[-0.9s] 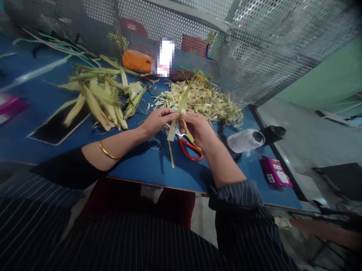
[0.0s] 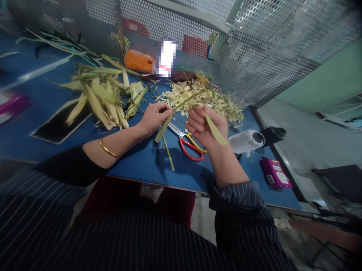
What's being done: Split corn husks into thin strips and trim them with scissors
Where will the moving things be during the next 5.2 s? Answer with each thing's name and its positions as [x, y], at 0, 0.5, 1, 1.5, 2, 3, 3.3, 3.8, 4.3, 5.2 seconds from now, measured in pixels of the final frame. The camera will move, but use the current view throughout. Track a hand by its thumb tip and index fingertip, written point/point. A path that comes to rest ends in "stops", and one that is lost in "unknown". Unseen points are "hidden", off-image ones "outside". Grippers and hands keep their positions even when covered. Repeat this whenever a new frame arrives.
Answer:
pale green corn husk piece: [173, 111] [167, 114] [161, 111] [160, 108] [167, 114] [177, 105] stops
corn husk strip: [214, 128] [240, 121] [259, 115] [173, 152] stops
left hand: [175, 112]/[173, 115] [170, 111]/[169, 114] [166, 107]/[163, 109] [163, 99]/[159, 101] [170, 103]/[166, 105] [177, 116]/[175, 117] [178, 118]/[175, 119] [177, 118]/[176, 121] [176, 119]/[173, 122] [178, 117]/[176, 119]
right hand: [202, 103]/[205, 117] [240, 91]/[221, 112] [259, 96]/[235, 115] [166, 138]/[179, 143] [168, 127]/[170, 131] [179, 116]/[181, 121] [179, 115]/[182, 121] [177, 117]/[180, 123] [176, 117]/[179, 124] [178, 117]/[179, 120]

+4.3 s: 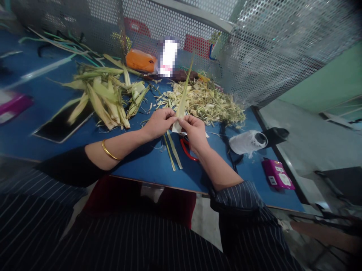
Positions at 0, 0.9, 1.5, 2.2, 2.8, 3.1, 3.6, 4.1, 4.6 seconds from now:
left hand: [177, 119]/[174, 122] [180, 117]/[178, 119] [177, 116]/[176, 120] [175, 116]/[173, 119] [174, 115]/[171, 118] [175, 120]/[172, 122] [176, 120]/[175, 126] [179, 114]/[178, 118] [178, 112]/[177, 116]
right hand: [178, 117]/[181, 124] [180, 117]/[181, 120] [175, 120]/[178, 124] [177, 119]/[181, 123] [178, 117]/[180, 122] [180, 115]/[181, 118] [183, 115]/[187, 122] [176, 119]/[180, 127] [186, 111]/[184, 120]

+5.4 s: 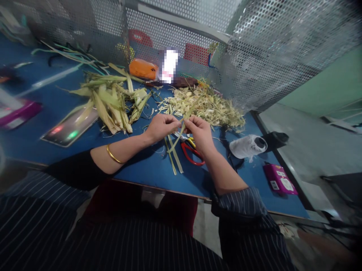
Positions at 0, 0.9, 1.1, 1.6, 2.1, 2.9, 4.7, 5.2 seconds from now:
pale green corn husk piece: [183, 123] [181, 117] [182, 119] [169, 135] [168, 138] [175, 136] [185, 136] [183, 135]
pile of whole corn husks: [113, 101] [113, 101] [113, 101] [113, 101] [113, 101] [113, 101] [136, 93] [140, 97]
left hand: [181, 124]/[179, 129] [181, 121]/[178, 126] [182, 120]/[179, 125] [180, 118]/[177, 125] [180, 121]/[177, 128] [175, 113]/[176, 118] [162, 99]/[154, 93] [130, 99]/[121, 98]
right hand: [183, 119]/[185, 126] [187, 122]/[188, 127] [185, 125]/[186, 129] [194, 116]/[197, 123] [218, 107]/[219, 114] [173, 127]/[175, 129] [181, 124]/[181, 128] [179, 126]/[180, 129]

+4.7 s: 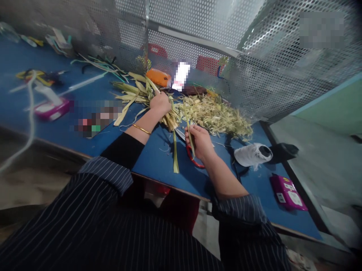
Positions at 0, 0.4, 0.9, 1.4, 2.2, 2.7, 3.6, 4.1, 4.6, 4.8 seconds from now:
pale green corn husk piece: [191, 138] [189, 137] [189, 137] [189, 137] [188, 135] [189, 134] [189, 135] [189, 135] [190, 128] [187, 126]
left hand: [172, 104]/[166, 98] [145, 102]/[137, 101] [153, 104]/[144, 97] [130, 96]/[121, 93] [138, 113]/[142, 103] [81, 140]/[83, 117] [82, 140]/[75, 119] [85, 141]/[74, 121] [165, 136]/[167, 130] [192, 126]/[190, 129]

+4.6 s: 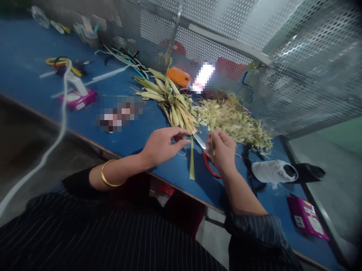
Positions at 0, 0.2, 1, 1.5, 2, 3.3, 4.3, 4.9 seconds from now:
pale green corn husk piece: [212, 135] [211, 133] [205, 124] [201, 127] [200, 124] [200, 118] [194, 108] [187, 103]
corn husk strip: [192, 160] [192, 160] [192, 160] [192, 160] [192, 160] [192, 160] [197, 163] [246, 143]
left hand: [189, 141]/[191, 135] [218, 135]/[214, 137] [210, 121]/[204, 127] [206, 118]/[204, 124] [203, 116]/[203, 120] [209, 118]/[208, 125] [199, 111]/[198, 117] [192, 108]/[194, 113]
right hand: [211, 132]/[209, 137] [211, 131]/[208, 140] [205, 133]/[202, 140] [206, 132]/[204, 144] [207, 134]/[204, 142] [203, 136]/[199, 144] [197, 154]/[197, 157] [238, 140]/[239, 145]

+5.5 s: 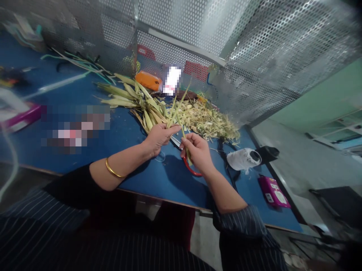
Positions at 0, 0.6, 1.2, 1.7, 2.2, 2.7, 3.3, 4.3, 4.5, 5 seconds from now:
pale green corn husk piece: [171, 117] [166, 113] [166, 110] [178, 123] [179, 125] [174, 120] [177, 116] [172, 118] [169, 118] [172, 119]
corn husk strip: [185, 141] [179, 137] [182, 135] [184, 120] [187, 119] [191, 121] [189, 119] [172, 118] [170, 118] [173, 120]
red and yellow scissors: [187, 158] [187, 158] [187, 158] [187, 158] [187, 158] [187, 158] [187, 158] [187, 158] [180, 146] [185, 150]
left hand: [182, 127]/[179, 131] [176, 122]/[173, 125] [178, 117]/[176, 125] [186, 134]/[181, 139] [183, 132]/[180, 137] [177, 126]/[178, 129] [185, 124]/[185, 133] [177, 123]/[179, 129] [176, 122]/[177, 127] [178, 126]/[178, 130]
right hand: [180, 138]/[183, 142] [178, 142]/[179, 146] [182, 140]/[182, 144] [180, 140]/[181, 146] [180, 139]/[182, 144] [183, 137]/[185, 144] [181, 139]/[184, 147] [176, 143]/[179, 151] [173, 146]/[180, 148] [173, 147]/[181, 145]

